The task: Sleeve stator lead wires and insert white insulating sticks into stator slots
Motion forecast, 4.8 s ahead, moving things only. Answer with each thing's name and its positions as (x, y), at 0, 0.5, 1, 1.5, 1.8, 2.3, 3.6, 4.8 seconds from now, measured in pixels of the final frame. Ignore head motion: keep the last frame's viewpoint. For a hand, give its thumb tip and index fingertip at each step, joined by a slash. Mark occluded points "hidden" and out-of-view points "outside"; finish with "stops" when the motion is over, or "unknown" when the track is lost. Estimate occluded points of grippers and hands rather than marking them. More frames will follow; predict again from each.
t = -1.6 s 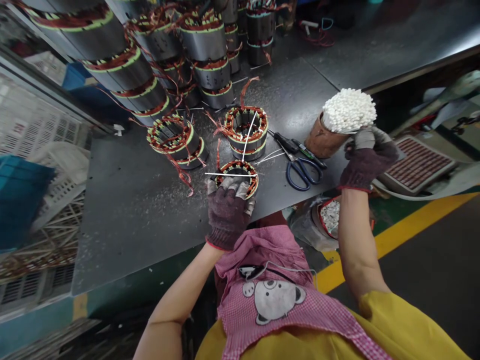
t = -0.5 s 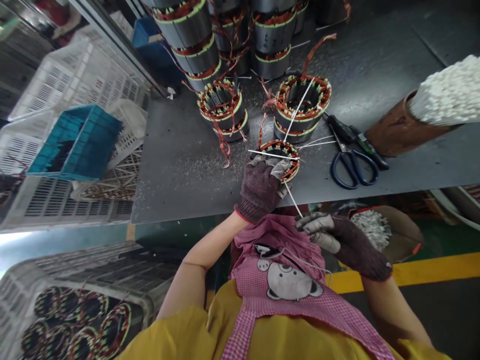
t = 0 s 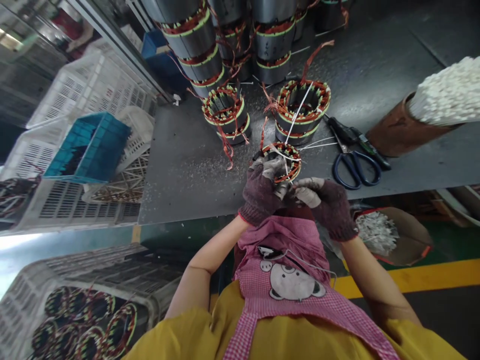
blue-handled scissors: (352, 163) (352, 163) (352, 163) (352, 163) (352, 163) (346, 162) (367, 163) (350, 167)
thin white plastic strip: (287, 170) (294, 183) (293, 179) (296, 177) (298, 176) (296, 156) hidden hidden
left hand: (286, 182)/(285, 163) (290, 177)/(288, 176) (290, 183)/(290, 180) (292, 180)/(291, 175) (285, 182)/(289, 171) (290, 170)/(291, 162) (295, 189)/(296, 178) (276, 186)/(280, 186)

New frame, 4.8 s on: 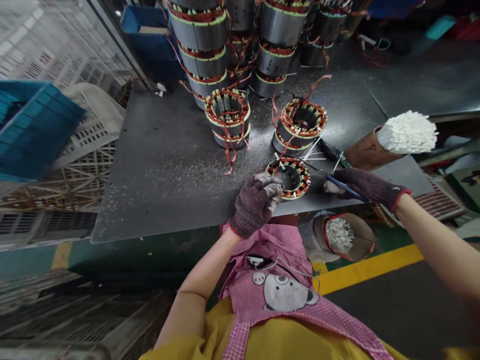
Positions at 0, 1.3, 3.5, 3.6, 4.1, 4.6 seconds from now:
copper-wound stator with red leads: (289, 179) (302, 168) (311, 79) stops
copper-wound stator with red leads: (227, 112) (227, 112) (242, 140) (263, 168) (278, 180) (277, 191)
left hand: (277, 195)/(280, 194) (247, 188)/(248, 183) (256, 151)/(251, 138) (273, 180)/(267, 168) (278, 190)/(278, 185) (279, 195)/(296, 183)
right hand: (336, 186)/(326, 184) (292, 169)/(292, 171) (289, 180)/(288, 167) (290, 180)/(289, 168) (290, 192)/(284, 170) (274, 199)/(274, 190)

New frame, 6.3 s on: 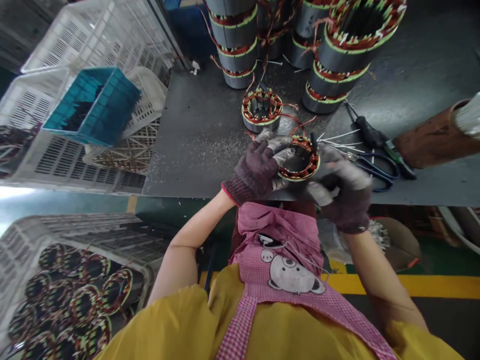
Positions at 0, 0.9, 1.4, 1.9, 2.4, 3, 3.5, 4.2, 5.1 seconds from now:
thin white plastic strip: hidden hidden hidden outside (369, 189) (308, 187) (304, 200) (306, 172) (309, 185)
left hand: (288, 180)/(294, 158) (289, 177)/(293, 172) (296, 178)/(296, 174) (298, 177)/(295, 177) (295, 184)/(298, 168) (300, 187)/(303, 168) (300, 184)/(304, 168) (303, 182)/(299, 164) (306, 182)/(302, 177)

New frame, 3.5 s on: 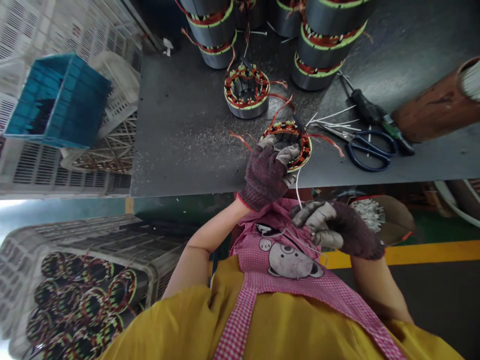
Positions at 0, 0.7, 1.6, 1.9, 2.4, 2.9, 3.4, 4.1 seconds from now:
thin white plastic strip: (298, 188) (298, 157) (303, 171) (327, 157) (325, 140) (366, 148) (339, 136) (349, 118)
left hand: (294, 171)/(297, 153) (297, 168)/(291, 149) (300, 168)/(296, 163) (302, 163)/(297, 160) (303, 165)/(298, 146) (288, 166)/(295, 162) (287, 173)/(284, 167) (296, 169)/(296, 161)
right hand: (310, 239)/(309, 236) (304, 189)/(308, 186) (300, 170)/(301, 174) (339, 165)/(333, 160) (321, 160)/(319, 166) (302, 170)/(293, 163) (367, 151)/(375, 143) outside

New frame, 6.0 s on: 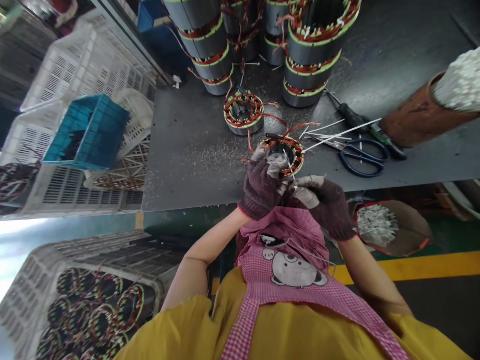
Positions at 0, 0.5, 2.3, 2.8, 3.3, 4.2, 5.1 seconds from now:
thin white plastic strip: (342, 134) (342, 133) (328, 126) (315, 112) (301, 104) stops
thin white plastic strip: (290, 168) (294, 178) (270, 149) (271, 151) (274, 151) (277, 152) (278, 150)
thin white plastic strip: hidden hidden hidden hidden hidden (305, 188) (295, 178)
left hand: (287, 177)/(284, 167) (291, 171)/(288, 171) (277, 175)/(278, 168) (279, 179)/(283, 168) (288, 176)/(287, 161) (285, 179)/(288, 160) (288, 172)/(288, 166)

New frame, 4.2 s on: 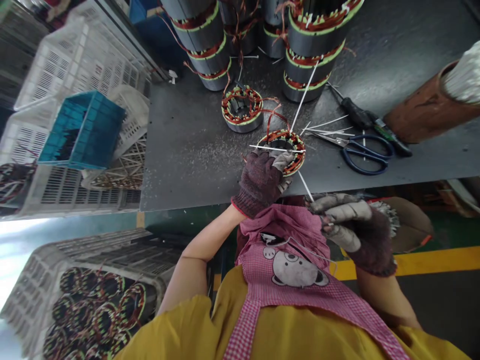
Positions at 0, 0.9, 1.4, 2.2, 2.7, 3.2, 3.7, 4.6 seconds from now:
thin white plastic strip: (304, 98) (304, 96) (303, 96) (305, 96) (305, 95) (303, 93) (301, 90) (303, 88)
thin white plastic strip: (277, 149) (278, 147) (278, 148) (280, 148) (280, 149) (267, 147) (285, 144) (284, 145)
thin white plastic strip: (306, 187) (295, 177) (296, 176) (312, 165) (292, 164) (307, 146) (312, 134) hidden
left hand: (286, 177)/(288, 157) (288, 170)/(288, 164) (291, 170)/(290, 168) (293, 169)/(290, 167) (288, 171)/(289, 162) (293, 162)/(292, 153) (291, 173)/(293, 162) (290, 172)/(295, 166)
right hand: (319, 227)/(323, 225) (298, 183)/(294, 185) (298, 182)/(297, 187) (324, 165)/(317, 165) (295, 177)/(294, 183) (297, 147)/(288, 134) (360, 157)/(370, 155) (363, 159)/(376, 150)

